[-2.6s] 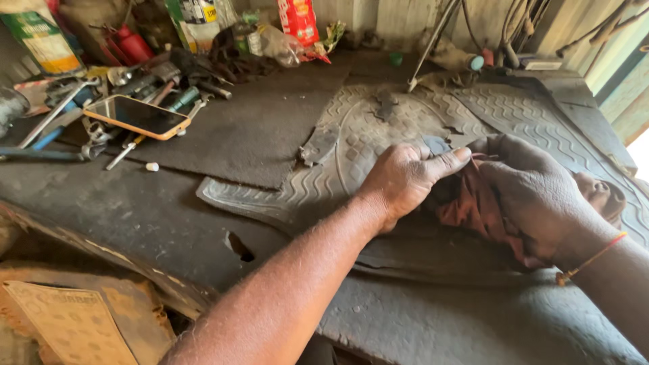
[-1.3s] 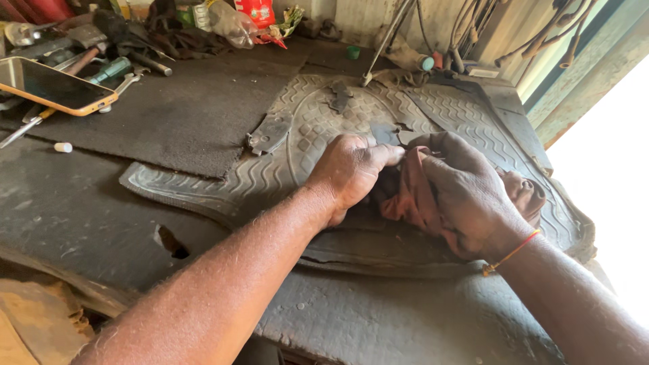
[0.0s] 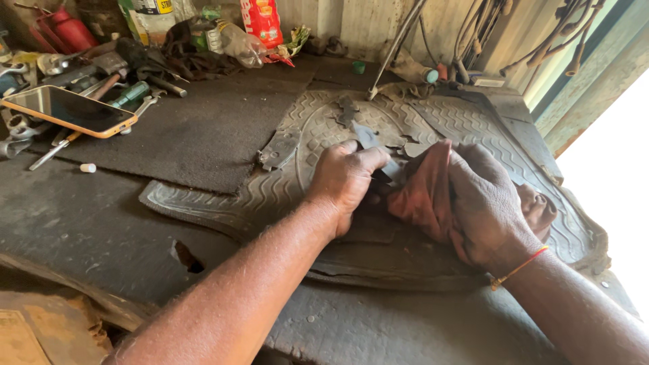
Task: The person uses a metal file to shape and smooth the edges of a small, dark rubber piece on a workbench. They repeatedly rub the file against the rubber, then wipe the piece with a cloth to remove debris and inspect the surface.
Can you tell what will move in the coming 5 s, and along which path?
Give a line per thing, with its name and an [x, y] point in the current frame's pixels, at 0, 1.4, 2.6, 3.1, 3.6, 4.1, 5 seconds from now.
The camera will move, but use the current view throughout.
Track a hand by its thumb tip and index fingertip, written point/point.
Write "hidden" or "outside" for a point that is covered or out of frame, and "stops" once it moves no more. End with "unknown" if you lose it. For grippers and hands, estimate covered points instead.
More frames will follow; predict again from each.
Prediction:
maroon cloth rag: [436, 198] [456, 222] [486, 195] [536, 191] stops
thin dark shim plate: [377, 154] [396, 204] [346, 96] [374, 214] [397, 192] [415, 175] [405, 156]
dark brake pad: hidden hidden [361, 239] [361, 239] [361, 239] [359, 217] [374, 197]
left hand: [382, 157]/[385, 160] [404, 189]/[406, 201] [332, 109]/[329, 107] [356, 223]/[359, 209] [347, 234]/[342, 165] [337, 225]/[326, 205] [340, 190]/[349, 176]
right hand: [449, 156]/[437, 162] [429, 181]/[420, 162] [508, 148]/[523, 140] [387, 230]/[375, 207] [421, 195]/[416, 177] [451, 182]/[451, 171] [427, 181]/[418, 164]

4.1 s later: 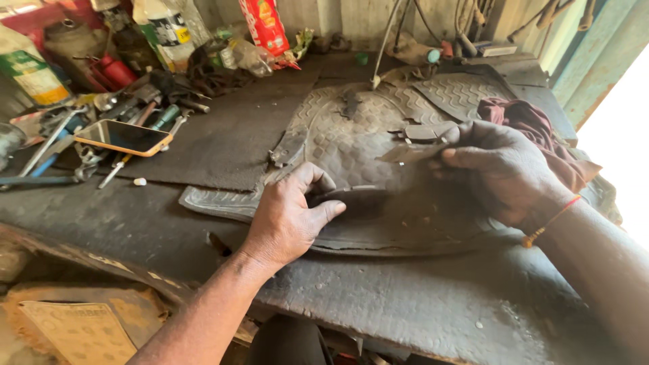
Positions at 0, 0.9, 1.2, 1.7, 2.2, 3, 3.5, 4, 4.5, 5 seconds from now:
thin dark shim plate: [414, 152] [402, 136] [383, 156] [386, 168] [382, 168] [375, 168] [381, 174] [375, 187] [380, 182] [382, 186]
dark brake pad: [355, 197] [373, 178] [361, 183] [358, 185] [358, 186] [352, 194] [356, 197] [351, 185] [355, 183] [362, 191]
left hand: [342, 207]/[330, 191] [346, 177]/[354, 162] [346, 178]/[351, 155] [352, 176]/[353, 150] [353, 177]/[354, 153] [366, 182]/[363, 168] [367, 188]/[369, 169] [341, 177]/[352, 153] [364, 194]/[362, 148] [361, 186]/[356, 139]
right hand: [449, 154]/[448, 144] [425, 156]/[416, 142] [401, 175]/[400, 168] [380, 186]/[390, 191] [377, 189]/[402, 188] [383, 189]/[391, 181] [395, 166]/[394, 135] [415, 180]/[412, 176] [406, 178]/[413, 170] [398, 184]/[401, 161]

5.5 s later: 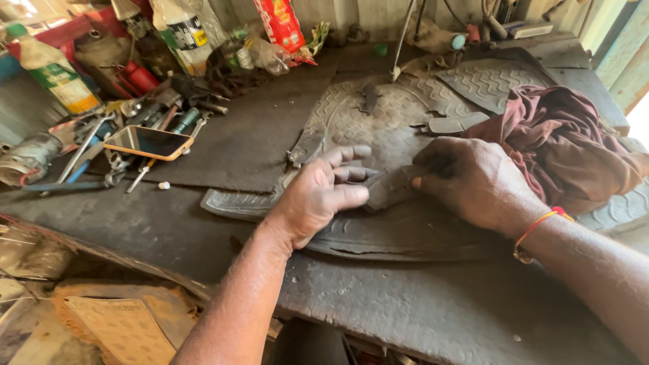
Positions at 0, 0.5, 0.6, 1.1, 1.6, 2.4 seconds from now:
thin dark shim plate: [391, 186] [389, 185] [389, 186] [391, 188] [379, 183] [374, 180]
dark brake pad: [385, 202] [384, 203] [385, 202] [385, 203] [378, 196] [371, 194]
left hand: [363, 196]/[373, 156] [362, 199]/[375, 169] [359, 203]/[375, 172] [370, 200]/[372, 166] [351, 187]/[356, 159] [348, 182]/[354, 163]
right hand: [417, 181]/[424, 162] [414, 183]/[420, 165] [418, 183]/[420, 163] [420, 185]/[418, 164] [524, 100]/[514, 78] [426, 194]/[409, 169]

